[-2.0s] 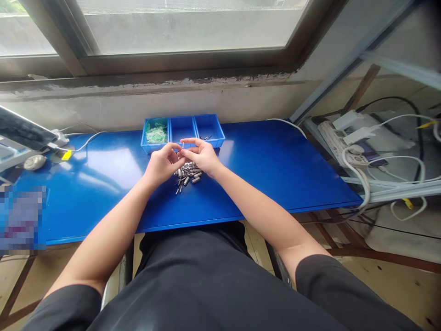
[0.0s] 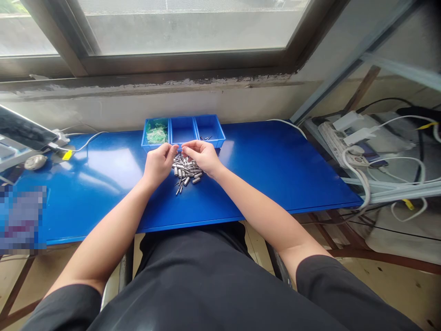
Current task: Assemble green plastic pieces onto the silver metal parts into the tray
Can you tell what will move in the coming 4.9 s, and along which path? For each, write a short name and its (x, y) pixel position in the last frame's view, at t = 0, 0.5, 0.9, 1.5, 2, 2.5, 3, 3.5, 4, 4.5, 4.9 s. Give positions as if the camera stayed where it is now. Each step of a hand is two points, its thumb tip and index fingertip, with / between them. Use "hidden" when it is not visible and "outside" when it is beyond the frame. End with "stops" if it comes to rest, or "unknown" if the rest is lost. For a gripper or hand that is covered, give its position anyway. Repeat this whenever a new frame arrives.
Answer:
silver metal part: (181, 147) (184, 144) (202, 131) (208, 138) stops
silver metal part: hidden hidden hidden hidden hidden hidden hidden (184, 161) (183, 148) stops
left hand: (176, 147)/(174, 157) (173, 145)/(174, 154) (175, 147)/(175, 156) (176, 148)/(175, 156) (175, 148)/(175, 158) (176, 149)/(176, 158) (177, 150)/(176, 159) (176, 150)/(177, 153) (181, 154)/(182, 148) (179, 151)/(182, 147) (179, 151)/(181, 145)
right hand: (179, 148)/(181, 149) (184, 143)/(184, 143) (198, 135)/(201, 130) (188, 151)/(185, 152) (186, 175)/(175, 177) (185, 174)/(174, 177) (185, 172)/(173, 175) (184, 164)/(178, 162) (180, 149)/(186, 147) (179, 150)/(183, 148) (178, 151)/(181, 150)

